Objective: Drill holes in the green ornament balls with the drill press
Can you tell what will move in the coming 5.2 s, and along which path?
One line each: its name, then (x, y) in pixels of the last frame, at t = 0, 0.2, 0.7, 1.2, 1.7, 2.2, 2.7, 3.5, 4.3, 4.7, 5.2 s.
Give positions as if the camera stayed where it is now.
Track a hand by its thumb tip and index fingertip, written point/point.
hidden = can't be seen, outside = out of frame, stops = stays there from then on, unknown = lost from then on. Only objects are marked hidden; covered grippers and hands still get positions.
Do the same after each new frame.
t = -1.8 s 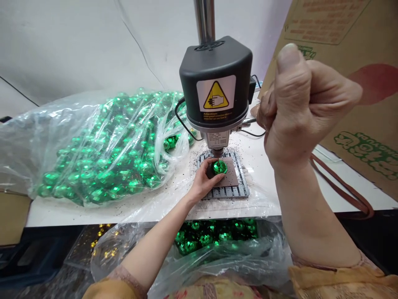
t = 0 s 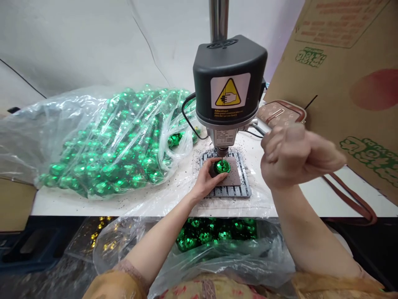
drill press feed lever: (264, 128) (261, 125) (259, 120) (260, 119) (260, 119) (262, 119) (264, 118) (261, 127) (260, 131) (259, 134) (261, 121)
green faceted ornament ball: (222, 167) (220, 170) (203, 241) hidden hidden hidden hidden hidden hidden hidden hidden
green faceted ornament ball: hidden hidden hidden hidden (196, 157) (213, 161) (221, 164) (223, 168) (223, 168) (223, 168) (211, 217)
left hand: (228, 173)/(221, 161) (226, 175)/(217, 164) (201, 210)/(206, 199) (176, 144)/(175, 140) (192, 152)/(194, 150) (215, 161)/(208, 156) (224, 169)/(220, 156) (227, 175)/(222, 161) (227, 176)/(222, 161) (228, 176)/(221, 161) (222, 228)/(213, 206)
right hand: (277, 126)/(274, 159) (303, 64)/(285, 121) (299, 44)/(280, 103) (297, 50)/(280, 106) (305, 42)/(282, 106) (304, 40)/(280, 103) (306, 43)/(282, 107) (301, 106)/(282, 149) (284, 141)/(294, 165) (275, 143)/(282, 168) (298, 59)/(280, 114)

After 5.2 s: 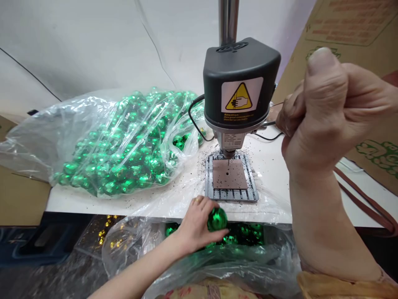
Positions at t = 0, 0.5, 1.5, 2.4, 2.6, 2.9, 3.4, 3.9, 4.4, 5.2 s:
drill press feed lever: (272, 124) (272, 123) (275, 123) (279, 123) (280, 123) (278, 125) (273, 131) (270, 134) (272, 130) (271, 127)
green faceted ornament ball: (217, 219) (214, 243) (214, 243) (214, 243) (214, 243) (214, 243) (214, 243) (214, 243) (214, 243) hidden
green faceted ornament ball: hidden hidden (216, 169) (230, 169) (230, 170) (230, 169) (230, 169) (230, 169) (230, 170) (175, 247)
left hand: (228, 231)/(219, 209) (183, 146)/(187, 143) (218, 171)/(216, 160) (235, 176)/(230, 162) (236, 175)/(228, 161) (236, 175)/(227, 162) (236, 175)/(227, 162) (236, 176)/(227, 163) (236, 175)/(227, 162) (184, 158)/(192, 153)
right hand: (316, 59)/(294, 117) (319, 60)/(295, 119) (323, 66)/(299, 123) (323, 66)/(300, 129) (324, 64)/(304, 126) (323, 84)/(296, 138) (313, 125)/(293, 162) (295, 153)/(303, 171) (306, 109)/(294, 150) (323, 66)/(295, 122)

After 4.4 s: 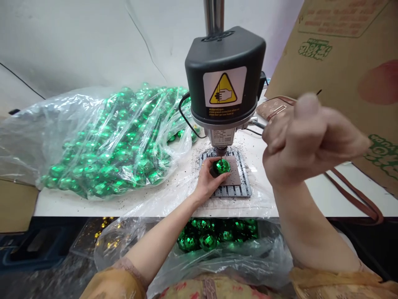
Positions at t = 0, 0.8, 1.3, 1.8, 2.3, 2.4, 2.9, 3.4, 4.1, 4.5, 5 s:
drill press feed lever: (260, 125) (258, 122) (258, 118) (261, 119) (262, 121) (261, 121) (263, 121) (265, 120) (264, 124) (261, 126) (259, 130)
green faceted ornament ball: (222, 167) (167, 248) (167, 248) (167, 248) (167, 248) (167, 248) (167, 248) (167, 248) hidden hidden hidden
green faceted ornament ball: hidden hidden (181, 134) (188, 141) (204, 169) (204, 167) (212, 162) (219, 163) (222, 166) stops
left hand: (230, 172)/(220, 159) (177, 156)/(185, 151) (183, 140)/(186, 132) (192, 144)/(189, 134) (206, 165)/(201, 158) (205, 166)/(202, 155) (213, 162)/(205, 155) (222, 169)/(216, 156) (228, 173)/(220, 160) stops
right hand: (293, 102)/(282, 145) (309, 55)/(282, 116) (304, 60)/(283, 121) (306, 68)/(281, 130) (306, 70)/(285, 127) (305, 66)/(283, 127) (308, 70)/(285, 128) (309, 69)/(285, 129) (302, 86)/(285, 142) (295, 114)/(283, 156) (283, 138)/(291, 165)

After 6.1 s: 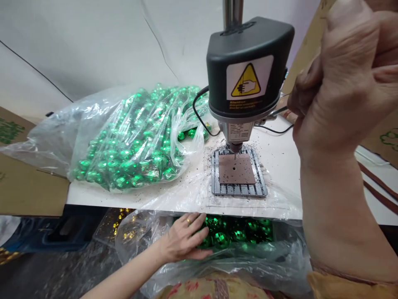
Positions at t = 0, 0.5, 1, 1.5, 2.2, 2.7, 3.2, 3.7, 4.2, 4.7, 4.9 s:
drill press feed lever: (282, 110) (281, 104) (284, 105) (297, 103) (297, 104) (284, 116) (281, 121) (281, 122) (283, 121) (281, 112) (282, 110)
green faceted ornament ball: hidden (191, 132) (205, 148) (227, 160) (235, 163) (235, 163) (235, 164) (235, 163) (235, 164) (205, 230) hidden
left hand: (206, 242)/(209, 231) (194, 138)/(198, 131) (206, 145)/(204, 139) (230, 163)/(226, 152) (241, 171)/(233, 157) (241, 171)/(233, 157) (241, 172)/(233, 157) (241, 171)/(233, 156) (242, 170)/(233, 156) (211, 242)/(215, 226) (205, 217)/(210, 206)
right hand: outside/(317, 80) (331, 20)/(302, 84) (342, 9)/(304, 85) unknown

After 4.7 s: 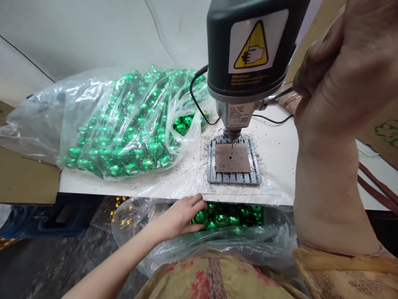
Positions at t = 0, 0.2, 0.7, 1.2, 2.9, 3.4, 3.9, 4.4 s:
drill press feed lever: (286, 92) (287, 91) (288, 84) (292, 83) (288, 98) (284, 105) (282, 110) (289, 92)
green faceted ornament ball: hidden hidden hidden (211, 139) (234, 149) (234, 149) (234, 150) (217, 187)
left hand: (206, 227)/(210, 213) (200, 204)/(206, 194) (188, 130)/(190, 125) (206, 137)/(207, 134) (235, 161)/(229, 146) (236, 161)/(229, 147) (235, 161)/(229, 147) (220, 193)/(215, 180)

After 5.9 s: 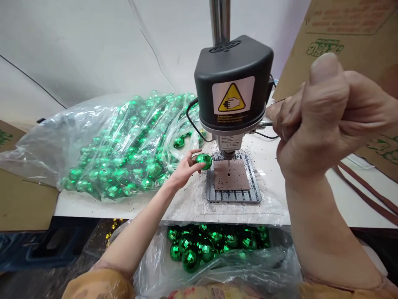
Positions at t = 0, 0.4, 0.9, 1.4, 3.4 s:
drill press feed lever: (269, 124) (274, 124) (277, 123) (277, 123) (273, 132)
green faceted ornament ball: (203, 161) (220, 167) (226, 168) (229, 170) (230, 170)
left hand: (206, 163)/(203, 151) (223, 173)/(218, 160) (231, 174)/(226, 160) (237, 178)/(229, 162) (237, 177)/(229, 162)
right hand: (326, 62)/(292, 124) (321, 64)/(290, 124) (324, 60)/(295, 124) (317, 66)/(296, 127) (304, 119)/(285, 157)

